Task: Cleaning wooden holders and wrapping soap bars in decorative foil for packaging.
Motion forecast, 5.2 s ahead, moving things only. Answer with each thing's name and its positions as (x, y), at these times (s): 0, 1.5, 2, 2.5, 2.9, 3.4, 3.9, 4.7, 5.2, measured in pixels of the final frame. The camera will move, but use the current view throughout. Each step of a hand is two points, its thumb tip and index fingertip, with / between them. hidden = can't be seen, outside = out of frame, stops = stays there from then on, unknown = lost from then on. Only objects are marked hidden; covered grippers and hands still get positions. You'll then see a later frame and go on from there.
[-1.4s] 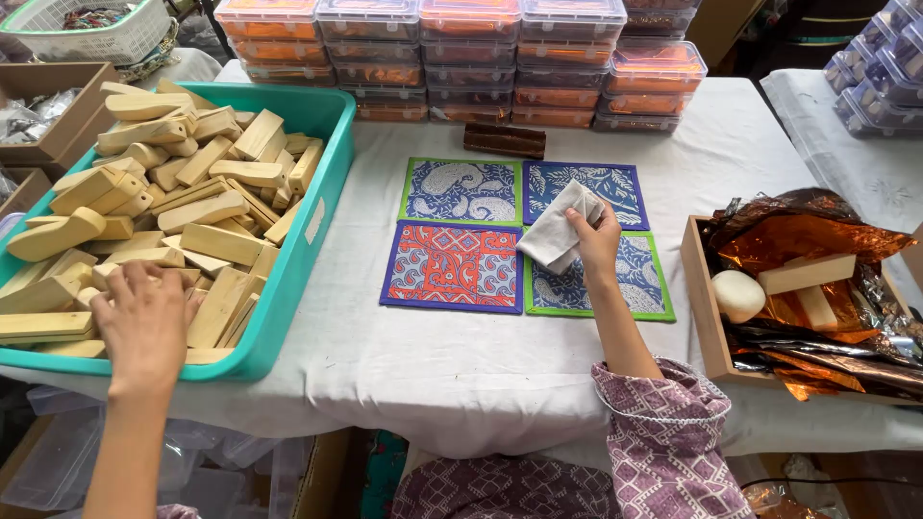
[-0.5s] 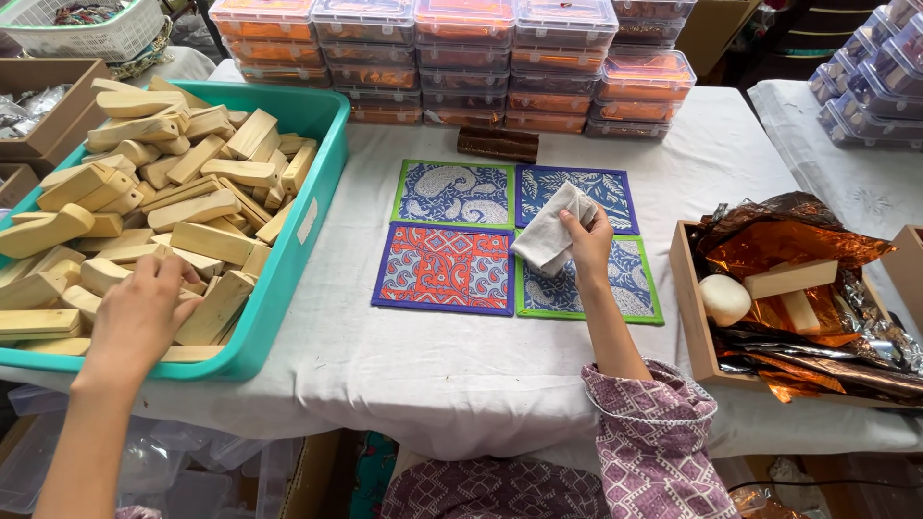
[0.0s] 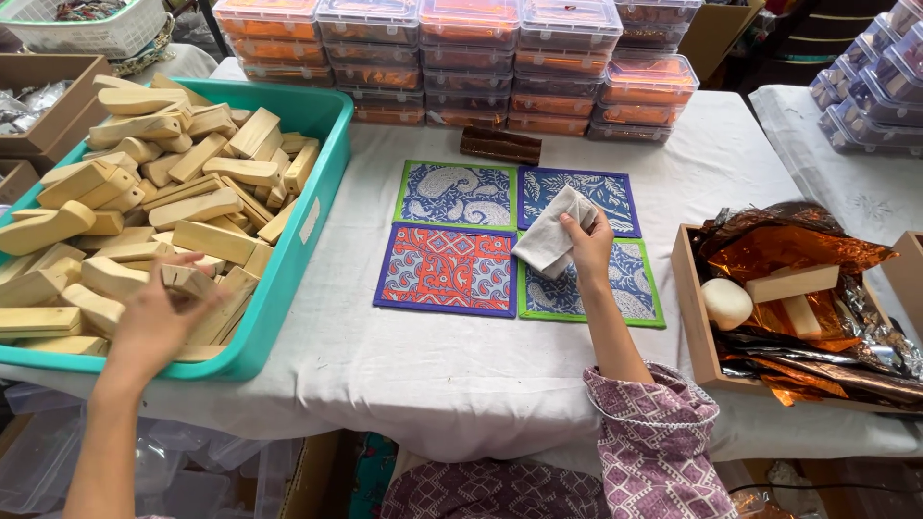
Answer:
white cleaning cloth: (552, 232) (598, 219) (555, 218) (539, 219) (542, 213) (538, 213) (526, 235) (609, 180) (545, 224)
pale wooden holder: (187, 283) (533, 264) (524, 267) stops
left hand: (212, 275)/(190, 259) (544, 280)/(520, 226) (550, 253)/(533, 221) (548, 251)/(520, 220) (527, 231)/(528, 218) (511, 219)/(522, 212) (480, 213)/(495, 217) (513, 247)/(508, 242) (518, 248)/(508, 241)
right hand: (563, 214)/(572, 204) (641, 204)/(628, 199) (583, 202)/(569, 196) (549, 220)/(540, 209) (524, 250)/(538, 196) (525, 236)/(532, 208) (560, 212)/(554, 211) (608, 197)/(619, 183) (556, 223)/(553, 206)

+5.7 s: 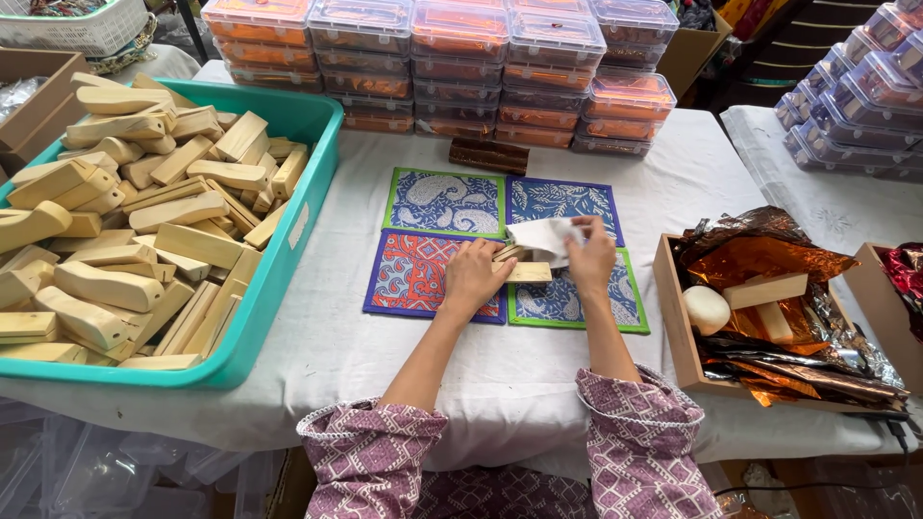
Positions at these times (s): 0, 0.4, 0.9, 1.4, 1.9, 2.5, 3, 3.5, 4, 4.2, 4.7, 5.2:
white cleaning cloth: (544, 236) (539, 229) (517, 240) (525, 260) (520, 281) (494, 276) (552, 229) (540, 226) (535, 230) (532, 228) (528, 233) (566, 220)
pale wooden holder: (521, 272) (521, 272) (521, 272) hidden hidden hidden hidden hidden hidden hidden (514, 229) (509, 227)
left hand: (515, 260)/(500, 249) (525, 244)/(507, 224) (506, 234)/(507, 224) (492, 221)/(492, 209) (483, 242)/(459, 228) (464, 222)/(458, 212) (547, 280)/(520, 219) (541, 269)/(503, 210) (541, 276)/(519, 215) (530, 270)/(503, 208) (524, 242)/(500, 203) (499, 225)/(486, 216)
right hand: (566, 238)/(576, 221) (555, 215)/(546, 199) (502, 247)/(512, 212) (561, 214)/(563, 198) (542, 243)/(550, 217) (500, 282)/(498, 251) (571, 212)/(552, 206) (558, 216)/(542, 211) (557, 216)/(536, 211) (539, 218)/(523, 211) (539, 220)/(523, 229) (598, 213)/(572, 196)

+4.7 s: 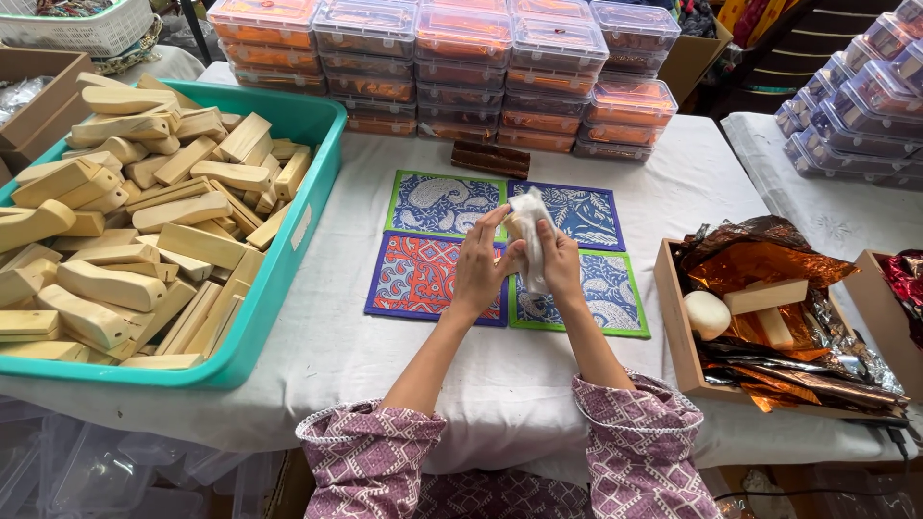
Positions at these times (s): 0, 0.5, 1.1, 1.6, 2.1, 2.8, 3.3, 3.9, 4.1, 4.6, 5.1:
white cleaning cloth: (531, 235) (568, 222) (566, 230) (548, 223) (537, 225) (549, 222) (543, 235) (519, 240) (519, 238) (579, 226) (550, 233)
pale wooden holder: (518, 231) (513, 228) (541, 244) hidden hidden (529, 237) (514, 227) (522, 219) (507, 228) (562, 264) (542, 257)
left hand: (527, 244)/(504, 205) (501, 227)/(489, 218) (550, 276)/(542, 247) (552, 283)/(525, 218) (538, 265)/(494, 204) (516, 234)/(498, 204) (508, 235)/(497, 225) (519, 259)/(483, 206) (522, 251)/(482, 198) (543, 272)/(538, 237) (544, 269)/(504, 206)
right hand: (542, 223)/(526, 232) (600, 216)/(574, 199) (583, 214)/(561, 208) (567, 217)/(546, 217) (538, 226)/(529, 216) (558, 219)/(550, 217) (576, 213)/(545, 199) (534, 228)/(534, 206) (535, 227)/(521, 226) (596, 220)/(582, 221) (564, 216)/(546, 217)

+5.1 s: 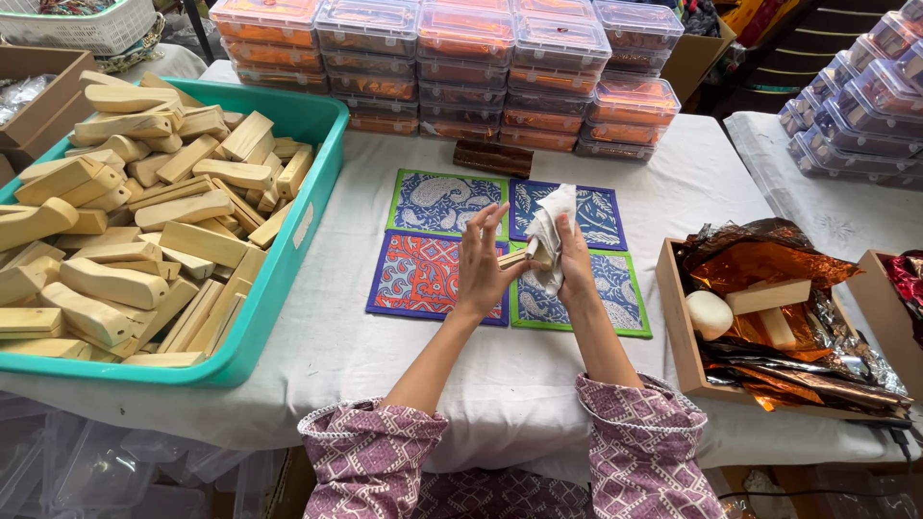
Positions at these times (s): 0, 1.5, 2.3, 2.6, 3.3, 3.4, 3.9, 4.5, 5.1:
white cleaning cloth: (549, 231) (568, 229) (557, 208) (516, 226) (548, 220) (557, 220) (521, 240) (575, 219) (525, 227)
pale wooden holder: (541, 254) (558, 263) (519, 259) (500, 258) (489, 270) stops
pale wooden holder: (515, 259) (515, 259) (497, 229) (460, 201) (536, 238) (554, 240) (518, 214) (556, 247) (510, 225)
left hand: (543, 266)/(503, 202) (553, 296)/(529, 215) (493, 244)/(481, 221) (463, 213)/(451, 206) (542, 269)/(536, 241) (547, 275)/(547, 257) (526, 249)/(488, 204) (535, 259)/(533, 241) (533, 259)/(483, 198)
right hand: (563, 213)/(546, 214) (590, 226)/(565, 218) (567, 214)/(560, 208) (530, 226)/(526, 218) (573, 217)/(535, 213) (581, 213)/(548, 214) (539, 223)/(517, 222) (586, 215)/(572, 215) (534, 226)/(517, 223)

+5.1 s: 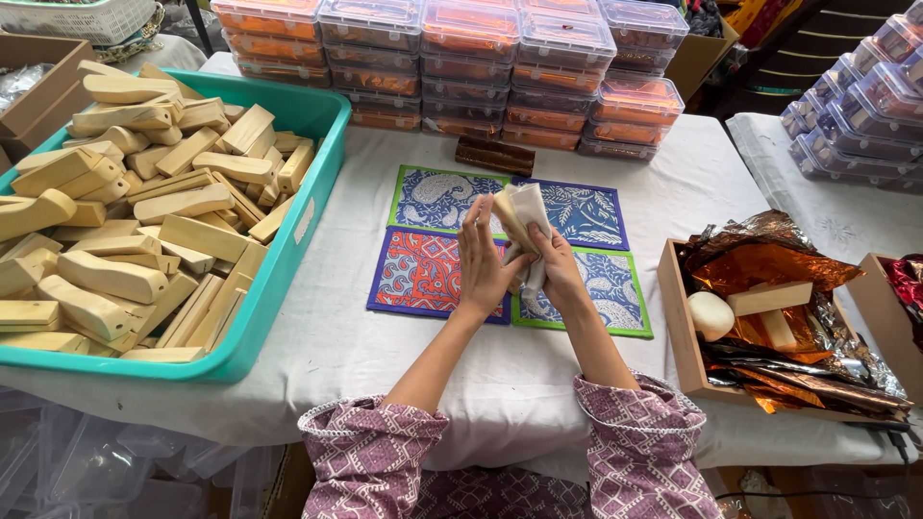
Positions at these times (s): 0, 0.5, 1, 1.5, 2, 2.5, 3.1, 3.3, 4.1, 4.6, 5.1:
white cleaning cloth: (528, 226) (564, 220) (542, 220) (549, 231) (546, 228) (523, 227) (554, 226) (561, 222) (573, 221) (502, 206) (328, 201)
pale wooden holder: (515, 223) (544, 237) (534, 232) (527, 233) (559, 258) (525, 253) (539, 228) (542, 223) (539, 253) stops
left hand: (536, 258)/(487, 197) (517, 235)/(515, 218) (551, 267)/(509, 202) (497, 225)/(500, 213) (560, 291)/(535, 215) (543, 273)/(510, 198) (531, 246)/(510, 206) (544, 264)/(539, 240) (509, 228)/(507, 220) (522, 236)/(509, 210) (408, 202)/(340, 207)
right hand: (538, 225)/(520, 222) (574, 215)/(566, 217) (557, 219)/(539, 213) (557, 221)/(550, 218) (566, 224)/(555, 217) (529, 235)/(519, 228) (564, 223)/(556, 217) (572, 223)/(565, 217) (580, 215)/(582, 200) (549, 230)/(518, 210) (553, 220)/(555, 206)

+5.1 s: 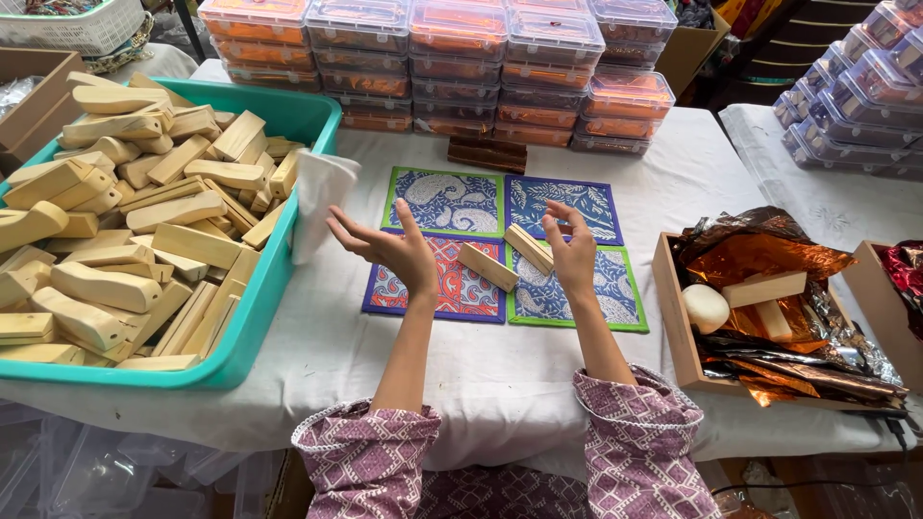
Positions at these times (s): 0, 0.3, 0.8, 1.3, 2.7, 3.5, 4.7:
white cleaning cloth: (319, 202) (361, 229) stops
pale wooden holder: (487, 267) (487, 267) (489, 265) (492, 255) (491, 226) (501, 241) (523, 224)
pale wooden holder: (529, 249) (529, 249) (527, 245) (530, 244) (546, 211) (516, 241) (528, 231)
left hand: (398, 201)/(331, 208) (467, 211)/(457, 196) (505, 285)/(502, 263) (512, 275)/(504, 252) (487, 218)/(481, 206) (501, 226)/(495, 212) (511, 251)/(501, 224)
right hand: (545, 215)/(547, 202) (526, 233)/(533, 211) (524, 254)/(527, 226) (529, 255)/(528, 226) (543, 222)/(553, 194) (514, 243)/(516, 212) (534, 235)/(544, 203)

